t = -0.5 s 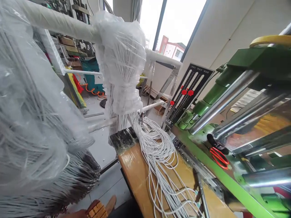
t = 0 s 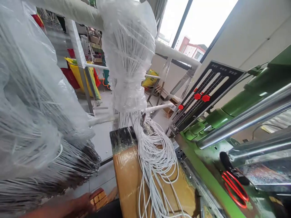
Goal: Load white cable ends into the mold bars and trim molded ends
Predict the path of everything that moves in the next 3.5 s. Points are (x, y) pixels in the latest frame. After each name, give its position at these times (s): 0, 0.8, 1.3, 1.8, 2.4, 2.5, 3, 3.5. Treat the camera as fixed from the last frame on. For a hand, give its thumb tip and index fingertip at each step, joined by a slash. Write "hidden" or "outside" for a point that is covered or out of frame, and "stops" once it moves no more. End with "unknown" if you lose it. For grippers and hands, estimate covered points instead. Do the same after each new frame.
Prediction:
bundle of white cables: (157, 159) (155, 153) (158, 148) (154, 155) (158, 150) stops

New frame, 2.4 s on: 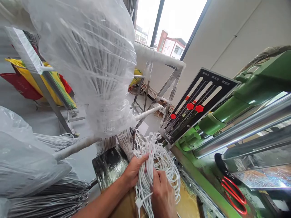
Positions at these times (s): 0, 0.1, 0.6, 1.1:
left hand: (151, 156)/(152, 158) (154, 160)/(154, 160) (151, 165)/(152, 161) (148, 171)/(148, 170)
right hand: (158, 178)/(152, 167) (157, 187)/(151, 173) (153, 190)/(147, 177) unknown

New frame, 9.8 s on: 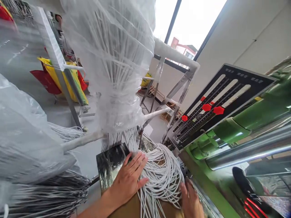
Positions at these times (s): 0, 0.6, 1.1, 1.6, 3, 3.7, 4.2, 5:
bundle of white cables: (159, 174) (155, 165) (153, 168) (154, 169) (149, 176) stops
left hand: (148, 173)/(150, 157) (163, 154)/(164, 152) unknown
right hand: (181, 185)/(183, 180) (144, 176)/(149, 163) (154, 182)/(158, 167) (168, 193)/(167, 191) (162, 158)/(162, 148) (165, 160)/(165, 149) (165, 161)/(163, 150) (163, 163)/(164, 152)

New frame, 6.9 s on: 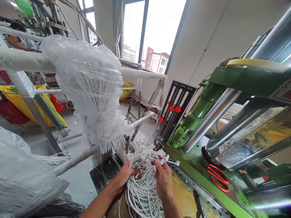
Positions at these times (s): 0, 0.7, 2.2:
bundle of white cables: (143, 180) (144, 181) (154, 174)
left hand: (140, 174)/(141, 168) (140, 173)/(142, 164) (158, 148)/(158, 141)
right hand: (156, 160)/(156, 154) (157, 158)/(157, 153) (168, 195)/(170, 181)

